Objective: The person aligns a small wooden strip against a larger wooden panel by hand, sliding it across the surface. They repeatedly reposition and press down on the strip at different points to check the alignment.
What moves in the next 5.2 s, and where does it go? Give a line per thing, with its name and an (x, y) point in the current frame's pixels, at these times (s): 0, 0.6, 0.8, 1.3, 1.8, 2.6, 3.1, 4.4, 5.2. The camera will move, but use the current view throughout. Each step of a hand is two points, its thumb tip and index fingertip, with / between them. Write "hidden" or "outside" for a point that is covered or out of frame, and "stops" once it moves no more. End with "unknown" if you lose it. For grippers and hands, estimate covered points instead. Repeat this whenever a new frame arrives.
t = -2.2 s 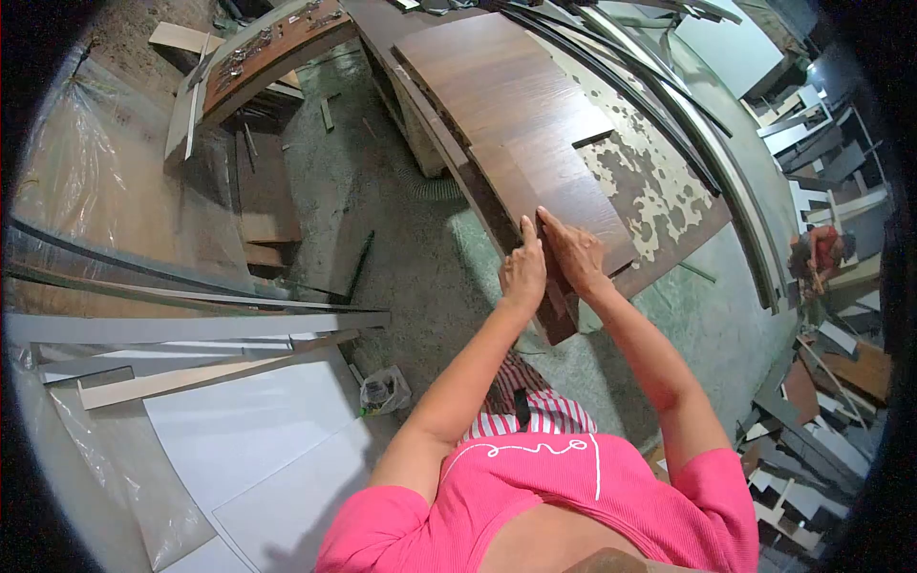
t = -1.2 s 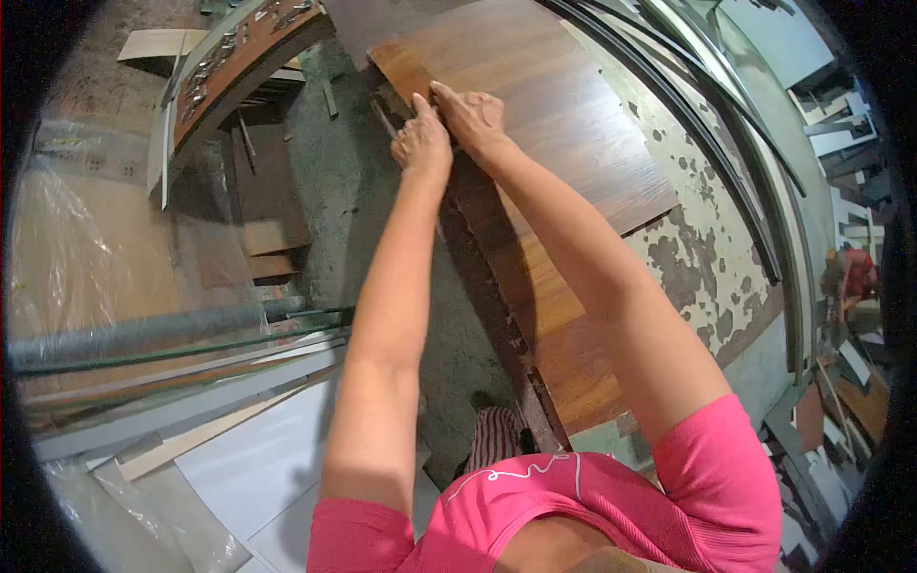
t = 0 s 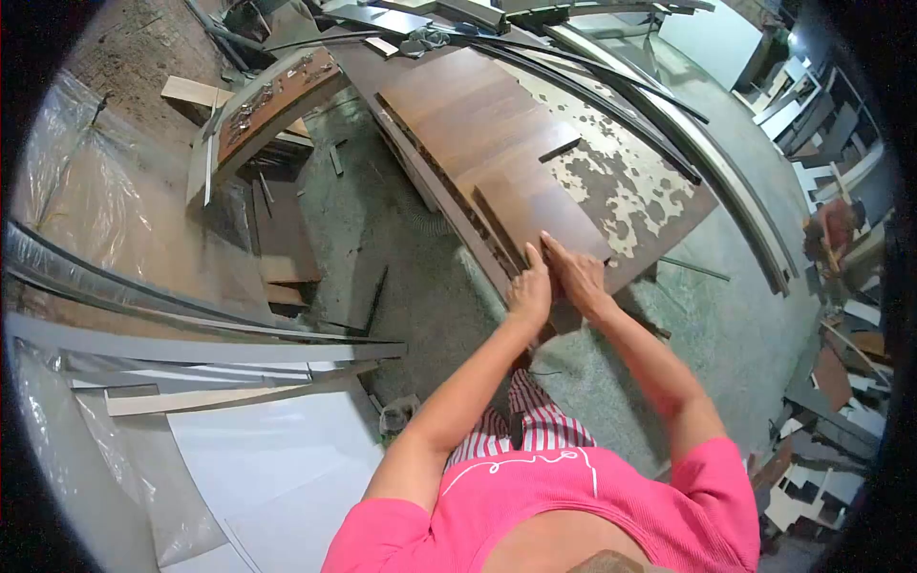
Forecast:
small brown wooden strip: (524, 233) (543, 261) (537, 237) (488, 159) (432, 98) (425, 84) (509, 186) (511, 131) (444, 69)
left hand: (540, 268)/(523, 244) (558, 282)/(542, 259) (550, 258)/(532, 238) (497, 173)/(481, 160) (435, 91)/(434, 110) (424, 82)/(422, 91) (522, 197)/(502, 183) (517, 146)/(500, 134) (443, 72)/(434, 80)
right hand: (554, 255)/(547, 232) (566, 279)/(567, 260) (559, 257)/(557, 238) (505, 169)/(503, 155) (445, 99)/(443, 92) (434, 83)/(438, 83) (529, 191)/(534, 183) (528, 143)/(526, 128) (453, 71)/(455, 68)

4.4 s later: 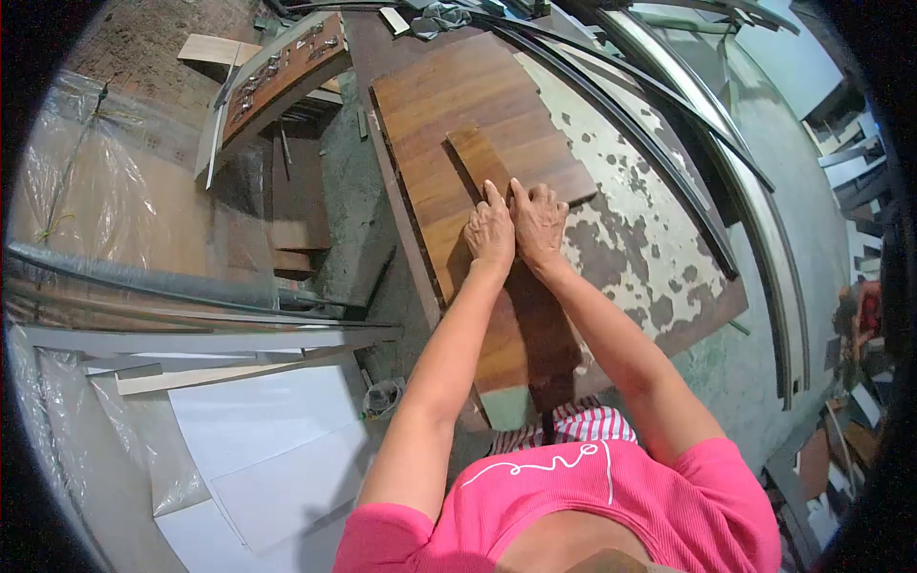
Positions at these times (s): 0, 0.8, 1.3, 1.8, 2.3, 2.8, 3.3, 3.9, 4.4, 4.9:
small brown wooden strip: (497, 182) (445, 67) (457, 84) (517, 256) (548, 307) (523, 201) (482, 100) (458, 59) (484, 104) (523, 220)
left hand: (501, 204)/(484, 183) (443, 71)/(435, 77) (459, 83)/(457, 95) (525, 283)/(508, 260) (557, 338)/(544, 313) (529, 228)/(516, 205) (485, 117)/(476, 103) (459, 62)/(454, 74) (489, 116)/(477, 109) (525, 244)/(512, 219)
right hand: (516, 202)/(518, 181) (455, 71)/(460, 66) (464, 92)/(472, 87) (545, 285)/(541, 258) (573, 343)/(574, 315) (545, 231)/(545, 207) (497, 116)/(498, 102) (467, 66)/(469, 64) (497, 117)/(499, 105) (545, 242)/(543, 221)

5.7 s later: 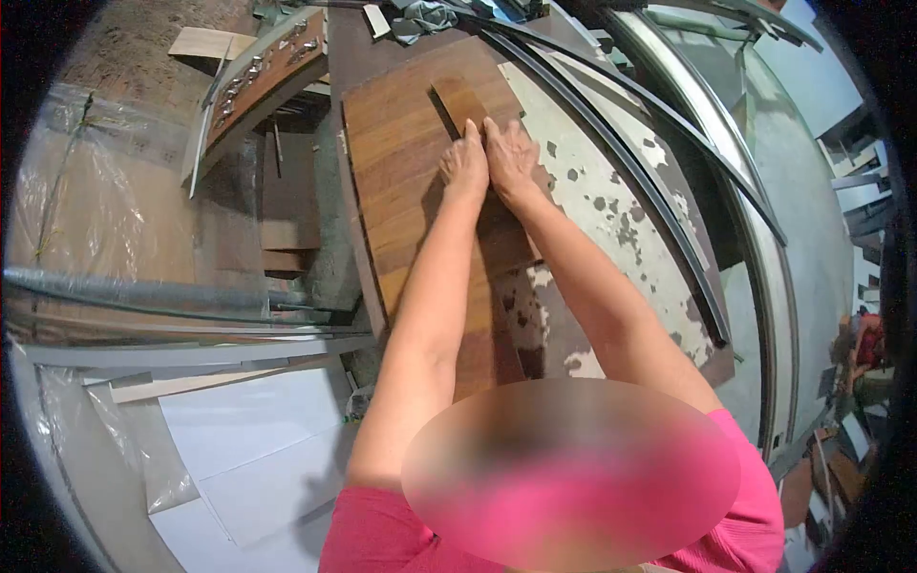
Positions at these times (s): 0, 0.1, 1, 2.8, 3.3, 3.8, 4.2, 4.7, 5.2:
small brown wooden strip: (473, 123) (467, 95) (482, 126) (484, 71) (490, 100) (496, 135) (501, 169) (465, 347) (477, 250)
left hand: (473, 123)/(472, 144) (460, 92)/(461, 115) (482, 123)/(481, 140) (485, 72)/(477, 84) unknown
right hand: (492, 139)/(490, 123) (479, 109)/(479, 97) (493, 139)/(502, 135) (496, 75)/(498, 70) unknown

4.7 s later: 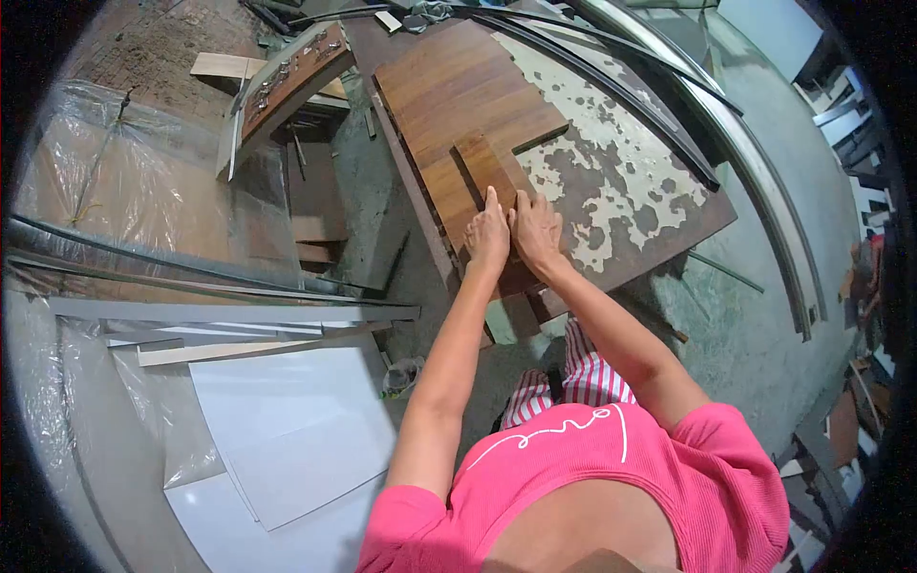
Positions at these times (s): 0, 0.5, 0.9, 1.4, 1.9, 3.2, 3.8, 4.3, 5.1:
small brown wooden strip: (497, 183) (495, 125) (465, 57) (447, 39) (473, 89) (471, 117) (430, 49) (441, 69) (498, 259)
left hand: (502, 207)/(490, 189) (499, 143)/(486, 126) (466, 68)/(457, 60) (448, 41)/(443, 45) (474, 100)/(467, 92) (477, 132)/(465, 122) (429, 51)/(425, 53) (441, 77)/(435, 75) (500, 286)/(489, 259)
right hand: (515, 213)/(522, 197) (515, 140)/(512, 124) (479, 64)/(477, 59) (455, 40)/(456, 38) (483, 103)/(487, 99) (483, 130)/(482, 120) (433, 50)/(436, 48) (449, 79)/(451, 74) (517, 287)/(510, 264)

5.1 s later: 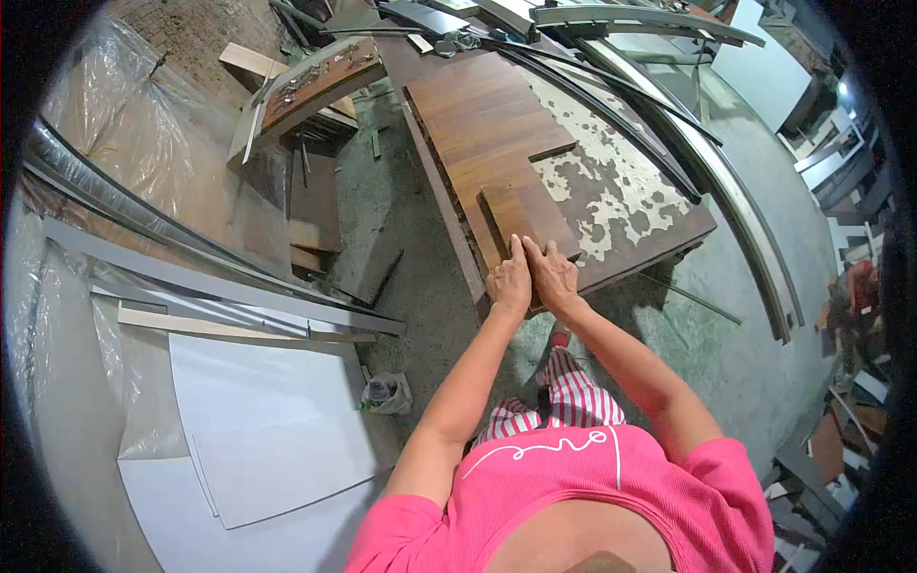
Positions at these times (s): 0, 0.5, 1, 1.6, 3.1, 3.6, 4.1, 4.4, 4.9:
small brown wooden strip: (519, 235) (486, 167) (455, 91) (452, 81) (463, 158) (434, 86) (439, 88) (441, 89) (497, 209)
left hand: (519, 260)/(509, 237) (489, 181)/(480, 170) (453, 91)/(449, 93) (448, 80)/(447, 90) (463, 174)/(458, 161) (433, 86)/(430, 88) (429, 71)/(422, 81) (438, 88)/(437, 98) (501, 231)/(493, 212)
right hand: (534, 261)/(529, 239) (501, 183)/(496, 170) (461, 94)/(460, 89) (457, 86)/(457, 85) (480, 171)/(474, 158) (441, 92)/(441, 87) (438, 78)/(439, 77) (449, 95)/(447, 90) (516, 232)/(511, 211)

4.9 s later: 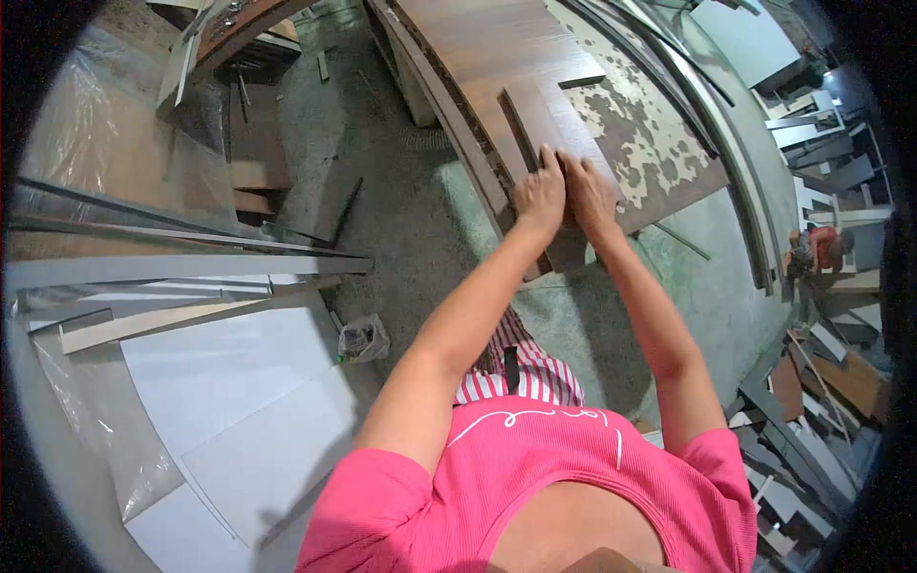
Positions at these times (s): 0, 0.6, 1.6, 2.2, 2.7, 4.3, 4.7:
small brown wooden strip: (546, 143) (534, 182) outside outside (499, 89) outside (467, 3)
left hand: (549, 170)/(538, 146) (540, 212)/(527, 187) (410, 4)/(405, 3) (422, 1)/(416, 3) (503, 105)/(491, 87) outside/(445, 2) unknown
right hand: (569, 173)/(563, 149) (560, 217)/(553, 192) (426, 1)/outside (433, 2)/outside (523, 103)/(514, 86) outside unknown

